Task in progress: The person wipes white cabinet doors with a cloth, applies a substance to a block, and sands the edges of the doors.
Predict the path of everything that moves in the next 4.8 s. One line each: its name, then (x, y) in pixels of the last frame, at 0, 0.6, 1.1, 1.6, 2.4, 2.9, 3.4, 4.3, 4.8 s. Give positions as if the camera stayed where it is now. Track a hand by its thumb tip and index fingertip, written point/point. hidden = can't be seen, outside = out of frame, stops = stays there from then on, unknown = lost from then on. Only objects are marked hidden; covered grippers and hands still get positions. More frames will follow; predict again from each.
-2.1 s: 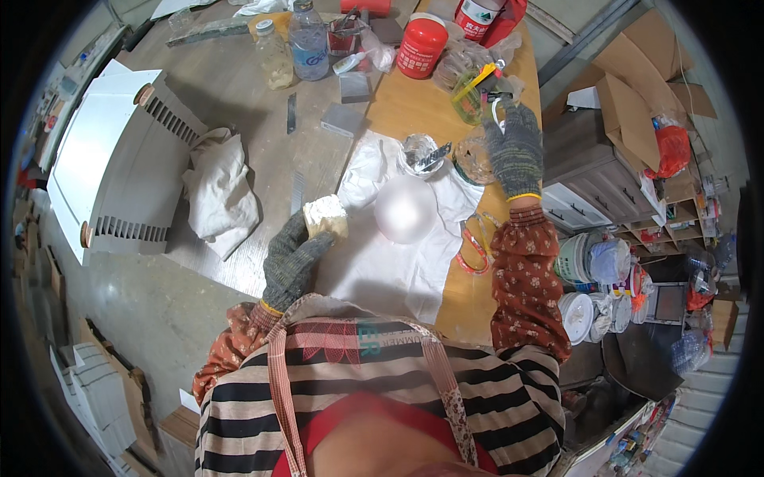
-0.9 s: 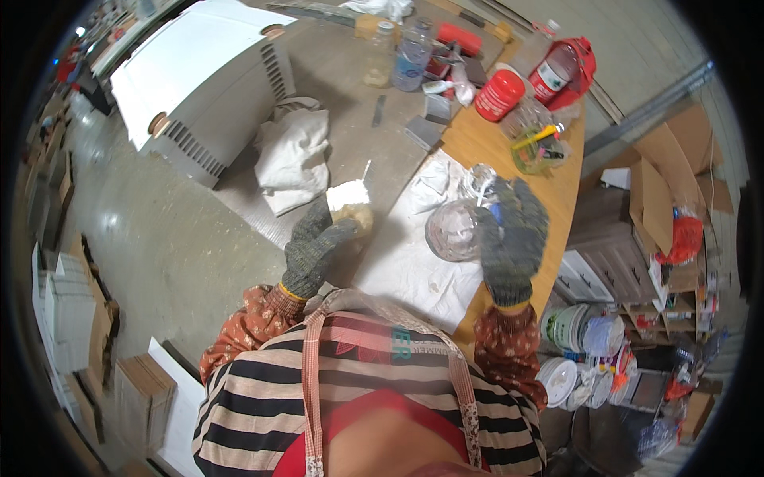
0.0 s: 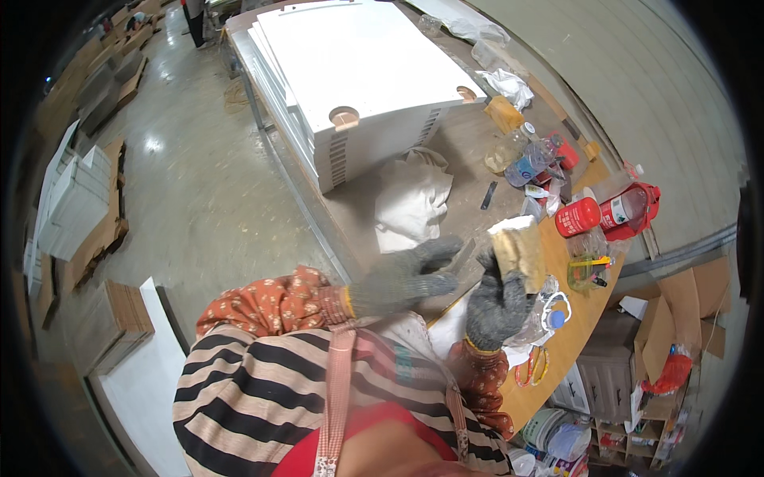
yellow sponge block with white paste: (517, 252) (438, 186) (435, 168) (501, 171) (540, 154) (528, 131) (523, 131) (518, 156) (514, 179)
white cabinet door with two hinge holes: (358, 60) (358, 60) (366, 67) (365, 64) (361, 66) (369, 75) (370, 73) (371, 78) (374, 68)
left hand: (449, 281)/(453, 249) (278, 99)/(287, 66) (324, 91)/(330, 78) (337, 93)/(337, 77) (325, 88)/(333, 66) (320, 80)/(327, 60) (341, 67)/(348, 51) (301, 82)/(324, 40) (304, 90)/(326, 37)
right hand: (501, 272)/(518, 255) (411, 204)/(488, 186) (414, 182)/(483, 153) (489, 181)/(544, 167) (540, 153)/(581, 150) (523, 135)/(561, 126) (519, 131)/(560, 126) (518, 158)/(563, 154) (507, 182)/(558, 190)

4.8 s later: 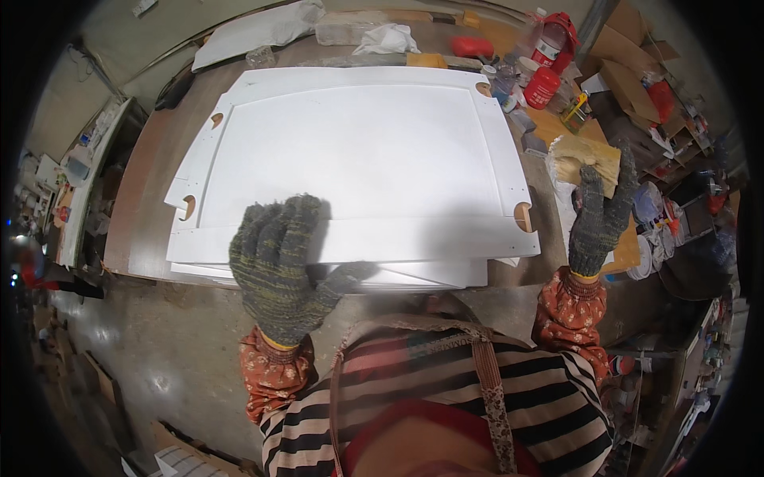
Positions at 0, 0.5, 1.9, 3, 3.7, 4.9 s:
yellow sponge block with white paste: (585, 163) (579, 158) (584, 138) (587, 111) (592, 102) (609, 106)
white cabinet door with two hinge holes: (352, 165) (366, 167) (417, 163) (364, 185) (363, 208) (344, 226)
left hand: (361, 270)/(313, 204) (368, 268)/(324, 210) (334, 247)/(315, 214) (246, 325)/(251, 302) (306, 376)/(290, 330) (339, 318)/(353, 316)
right hand: (588, 173)/(617, 152) (581, 167)/(612, 145) (582, 143)/(602, 133) (588, 113)/(609, 110) (589, 100)/(604, 89) (610, 111)/(644, 105)

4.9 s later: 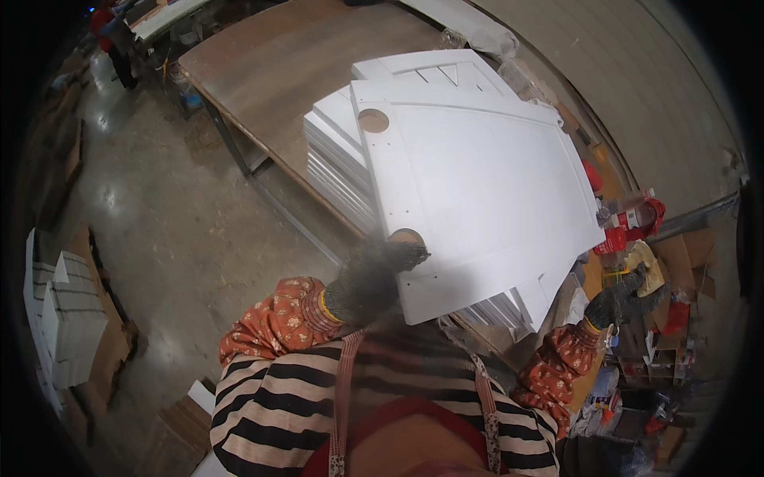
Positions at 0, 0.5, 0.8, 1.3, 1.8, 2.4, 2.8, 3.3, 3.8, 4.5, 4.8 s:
yellow sponge block with white paste: (643, 267) (631, 276) (609, 292) (552, 307) (517, 307) (448, 311) (335, 246) (309, 243) (314, 237) (378, 82) (440, 102)
white cabinet door with two hinge holes: (483, 197) (488, 174) (491, 169) (491, 177) stops
flat metal scraper blade: hidden (548, 285) (548, 285) (548, 285) (548, 285) (548, 285) (548, 285) (548, 285) (554, 287) (574, 282) (598, 229)
left hand: (416, 251)/(426, 258) (463, 268)/(482, 240) (474, 269)/(475, 243) (526, 322)/(529, 307) (514, 320)/(512, 300) (438, 330)/(447, 290) (335, 273)/(336, 218) (316, 264)/(317, 214) (333, 261)/(313, 210) (378, 121)/(379, 106) (435, 139)/(437, 129)
right hand: (643, 270)/(663, 283) (629, 282)/(651, 297) (608, 296)/(626, 306) (539, 326)/(552, 315) (550, 327)/(557, 313) (540, 287)/(547, 285) (541, 293)/(550, 289) (540, 293)/(543, 290) (541, 292)/(542, 295) (557, 292)/(557, 295) (558, 280)/(554, 271)

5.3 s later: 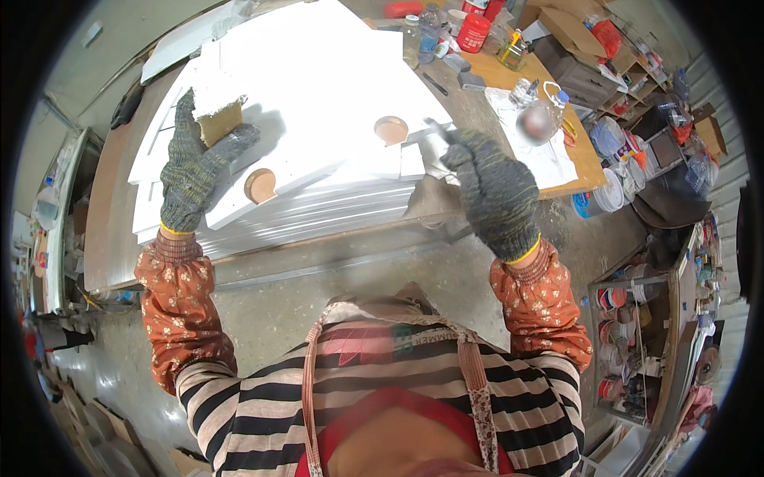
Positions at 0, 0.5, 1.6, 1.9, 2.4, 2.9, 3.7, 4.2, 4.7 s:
yellow sponge block with white paste: (220, 117) (235, 130) (235, 128) (232, 129) (232, 119) (237, 117) (275, 99) stops
white cabinet door with two hinge holes: (316, 101) (328, 108) (326, 101) (328, 107) (324, 107) (327, 100) (337, 98) stops
flat metal scraper blade: (439, 131) (474, 155) (481, 151) (474, 148) (458, 145) (430, 148) (317, 239) (347, 223) (332, 253)
left hand: (249, 136)/(205, 99) (264, 163)/(230, 111) (264, 166)/(255, 124) (261, 165)/(251, 125) (259, 155)/(248, 125) (273, 141)/(253, 107) (290, 134)/(269, 98) (298, 130)/(276, 93) (297, 129)/(275, 91)
right hand: (461, 163)/(456, 147) (465, 197)/(462, 180) (454, 210)/(451, 182) (453, 209)/(452, 181) (452, 210)/(452, 188) (450, 210)/(446, 183) (398, 245)/(382, 188) (388, 270)/(376, 224) (393, 246)/(383, 192)

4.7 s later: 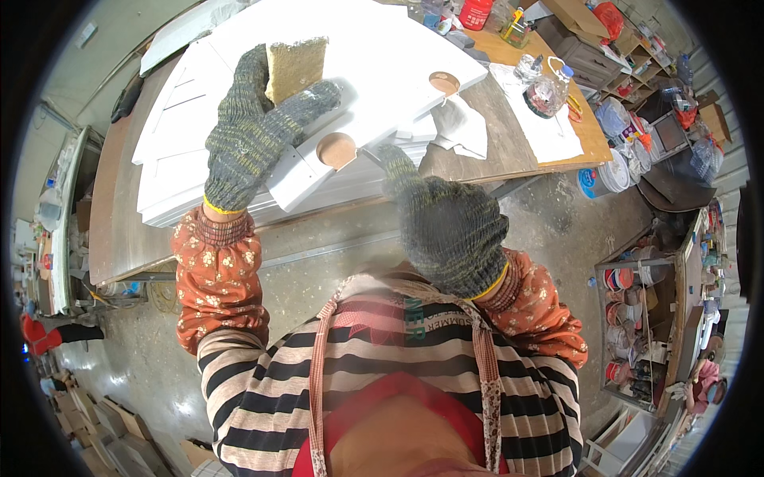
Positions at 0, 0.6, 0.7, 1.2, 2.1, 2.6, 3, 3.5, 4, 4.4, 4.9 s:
yellow sponge block with white paste: (296, 69) (296, 70) (295, 70) (295, 71) (291, 71) (286, 71) (283, 72) (286, 72) (286, 71) (279, 74) (262, 75)
white cabinet door with two hinge holes: (355, 72) (355, 72) (354, 72) (354, 73) (349, 70) (341, 73) (338, 74) (340, 75) (339, 76) (334, 70) (323, 66)
flat metal scraper blade: (374, 159) (372, 165) (368, 174) (369, 164) (364, 176) (341, 202) (361, 171) (364, 165) (368, 158) (505, 85) (491, 69)
left hand: (316, 95)/(292, 63) (316, 95)/(292, 63) (316, 96)/(292, 64) (315, 97)/(293, 65) (319, 96)/(288, 63) (318, 98)/(290, 65) (319, 96)/(291, 69) (318, 99)/(293, 75) (317, 98)/(290, 71) (312, 97)/(286, 72) (294, 92)/(274, 69)
right hand: (409, 208)/(400, 151) (404, 226)/(396, 156) (408, 231)/(397, 158) (403, 213)/(396, 154) (400, 209)/(389, 157) (388, 214)/(371, 176) (396, 201)/(378, 155) (430, 178)/(424, 151) (415, 183)/(395, 148) (484, 128)/(484, 95) (464, 90)/(458, 87)

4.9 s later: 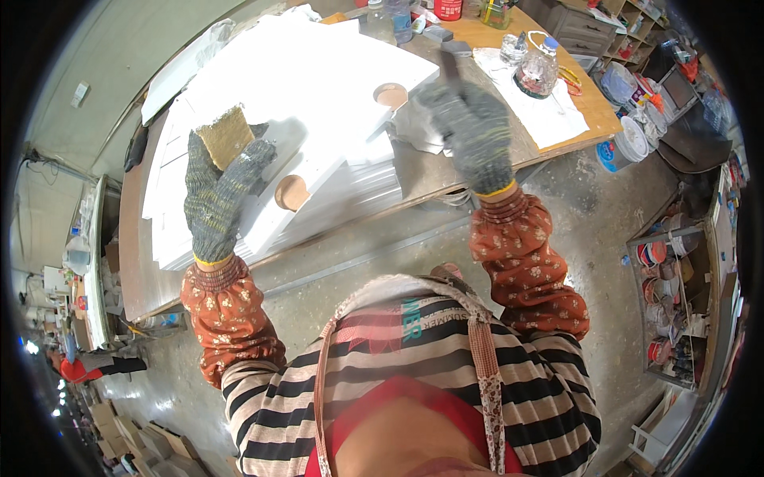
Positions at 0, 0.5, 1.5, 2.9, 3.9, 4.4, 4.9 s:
yellow sponge block with white paste: (226, 136) (220, 136) (225, 123) (165, 290) (297, 283) (276, 310) (257, 312)
white cabinet door with two hinge holes: (296, 101) (290, 98) (288, 100) (264, 104) stops
flat metal scraper blade: (450, 68) (402, 89) (320, 164) (488, 51) hidden hidden hidden
left hand: (254, 147)/(237, 125) (251, 149)/(234, 129) (254, 151)/(248, 123) (194, 275)/(173, 271) (335, 291)/(298, 273) (277, 319)/(246, 283) (240, 305)/(233, 273)
right hand: (424, 98)/(423, 95) (395, 128)/(388, 107) (307, 208)/(308, 199) (485, 74)/(484, 65) (330, 306)/(303, 286) (286, 320)/(251, 292) (262, 322)/(233, 277)

